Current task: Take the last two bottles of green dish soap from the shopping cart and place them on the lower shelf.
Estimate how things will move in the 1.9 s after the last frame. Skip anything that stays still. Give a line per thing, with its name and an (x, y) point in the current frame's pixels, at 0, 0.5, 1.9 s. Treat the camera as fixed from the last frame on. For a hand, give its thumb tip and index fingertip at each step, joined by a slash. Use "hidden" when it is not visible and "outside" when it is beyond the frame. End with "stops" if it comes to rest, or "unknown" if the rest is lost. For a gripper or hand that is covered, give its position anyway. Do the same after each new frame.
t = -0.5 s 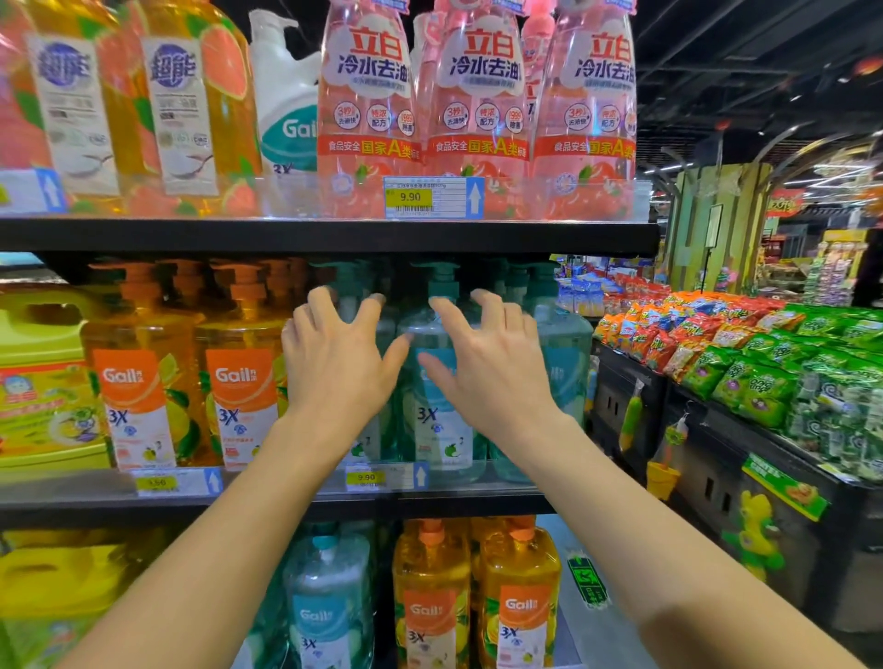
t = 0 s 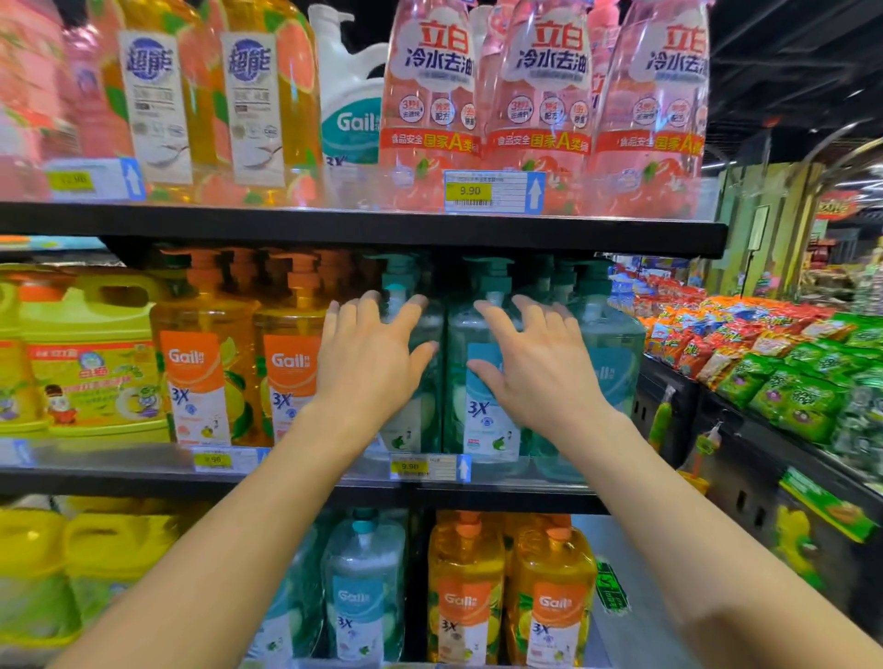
left hand: (432, 336)/(414, 289) (422, 340)/(414, 281) (258, 321)/(229, 284)
right hand: (476, 368)/(494, 310) (447, 350)/(471, 301) (319, 358)/(325, 308)

